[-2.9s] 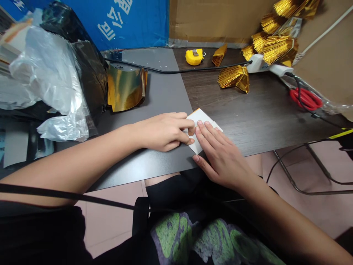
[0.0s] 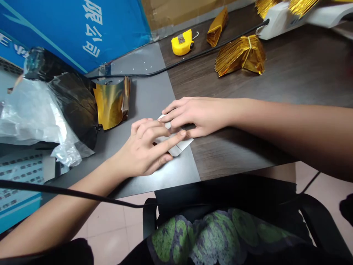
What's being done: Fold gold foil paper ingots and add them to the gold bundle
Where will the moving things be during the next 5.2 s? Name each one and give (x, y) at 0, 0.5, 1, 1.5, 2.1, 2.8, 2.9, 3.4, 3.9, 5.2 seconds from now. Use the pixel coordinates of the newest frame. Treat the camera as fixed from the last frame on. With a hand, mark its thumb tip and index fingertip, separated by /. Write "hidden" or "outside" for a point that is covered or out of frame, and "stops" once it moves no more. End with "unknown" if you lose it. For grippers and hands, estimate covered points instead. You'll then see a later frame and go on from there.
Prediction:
gold foil paper sheet with white back: (173, 135) (172, 130) (172, 124) (173, 122) (171, 122) (170, 123) (170, 123) (173, 122) stops
left hand: (172, 159)/(181, 135) (171, 134)/(171, 123) (172, 139)/(175, 128) (169, 136)/(177, 121) (168, 132)/(165, 129) (169, 136)/(171, 133) (170, 135)/(170, 133) (172, 137)/(178, 131) (172, 146)/(181, 134) (173, 151)/(183, 138)
right hand: (178, 135)/(175, 135) (177, 135)/(170, 129) (178, 127)/(172, 122) unknown

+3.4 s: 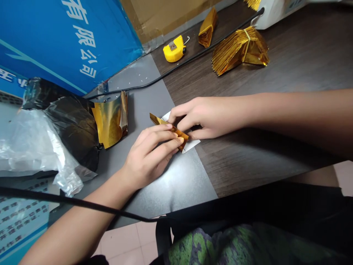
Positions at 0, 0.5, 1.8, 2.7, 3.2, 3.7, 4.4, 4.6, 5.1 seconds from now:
left hand: (176, 149)/(182, 142) (178, 159)/(186, 145) (180, 165)/(190, 149) (181, 165)/(191, 149) (181, 166)/(190, 150) (180, 169)/(191, 152) (180, 177)/(190, 155) (177, 176)/(186, 160) (169, 162)/(177, 159)
right hand: (183, 137)/(180, 142) (183, 135)/(182, 136) (185, 133)/(184, 128) (185, 131)/(185, 128) (180, 123)/(179, 124) (177, 137)/(159, 129) (180, 141)/(162, 125) (180, 158)/(162, 123) (180, 150)/(160, 115)

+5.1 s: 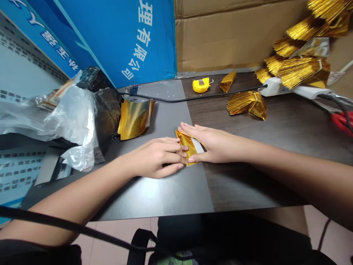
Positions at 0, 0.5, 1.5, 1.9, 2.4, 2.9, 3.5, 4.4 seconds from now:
gold foil paper sheet with white back: (189, 147) (189, 147) (215, 210) (188, 144) (187, 150) (189, 158) (191, 151) (187, 139)
left hand: (182, 166)/(187, 166) (176, 140)/(176, 138) (210, 224)/(201, 223) (188, 137)/(174, 143) (189, 148)/(179, 149) (189, 155)/(181, 155) (191, 156)/(177, 160) (192, 147)/(181, 149)
right hand: (188, 161)/(179, 127) (188, 162)/(179, 126) (197, 133)/(184, 125) (200, 136)/(187, 139) (189, 148)/(193, 146) (191, 145)/(195, 146) (194, 131)/(198, 138) (186, 124)/(195, 127)

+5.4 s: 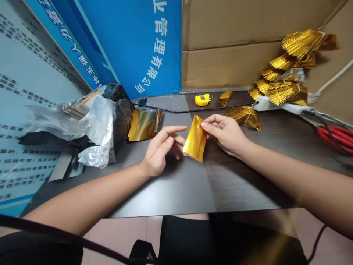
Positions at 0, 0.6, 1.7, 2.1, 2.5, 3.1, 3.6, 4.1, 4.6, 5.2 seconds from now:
gold foil paper sheet with white back: (195, 140) (198, 155) (195, 156) stops
left hand: (178, 137)/(186, 128) (193, 151)/(187, 152) (182, 149)/(181, 148) (180, 152)/(183, 152) (184, 155)/(188, 156) (183, 153)/(189, 158) (178, 152)/(186, 162) (168, 150)/(186, 159) (166, 150)/(178, 161) (168, 152)/(179, 161)
right hand: (199, 125)/(202, 126) (209, 126)/(197, 138) (198, 151)/(191, 155) (197, 150)/(192, 154) (196, 150)/(190, 152) (195, 151)/(191, 155) (195, 153)/(187, 154) (196, 153)/(186, 157) (196, 153)/(187, 156) (197, 156)/(180, 158)

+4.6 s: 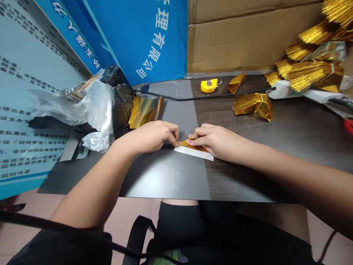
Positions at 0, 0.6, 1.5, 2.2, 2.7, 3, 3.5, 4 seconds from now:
gold foil paper sheet with white back: (193, 148) (193, 148) (191, 152) (188, 169) (185, 163) (185, 163) (179, 164) (178, 163)
left hand: (164, 138)/(177, 150) (167, 140)/(177, 150) (194, 175)/(187, 159) (180, 200)/(193, 184) (179, 171)/(176, 173) (180, 166)/(176, 170) (176, 169)/(172, 170) (172, 167)/(169, 172)
right hand: (195, 143)/(186, 146) (195, 146)/(179, 147) (201, 149)/(202, 153) (194, 171)/(196, 172) (194, 163)/(194, 164) (192, 166)/(188, 175) (181, 171)/(187, 172) (181, 170)/(188, 170)

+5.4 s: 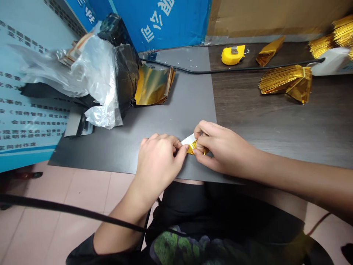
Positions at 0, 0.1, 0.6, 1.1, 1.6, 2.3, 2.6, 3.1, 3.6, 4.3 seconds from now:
gold foil paper sheet with white back: (191, 146) (191, 146) (190, 147) (190, 146) (191, 146) (195, 146) (196, 146) (198, 147) (197, 152) (190, 159)
left hand: (184, 146)/(179, 153) (184, 145)/(179, 152) (182, 145)/(176, 153) (180, 146)/(174, 151) (187, 158)/(189, 148) (186, 161)/(189, 150) (187, 161)/(189, 150) (195, 167)/(193, 151) (200, 182)/(205, 168) (196, 178)/(200, 176)
right hand: (196, 148)/(205, 155) (196, 148)/(205, 155) (196, 148)/(195, 149) (196, 147)/(204, 153) (196, 147)/(202, 152) (212, 149)/(201, 161) (215, 148)/(206, 163) (213, 149)/(204, 163) (213, 167)/(210, 170) (204, 174)/(206, 170)

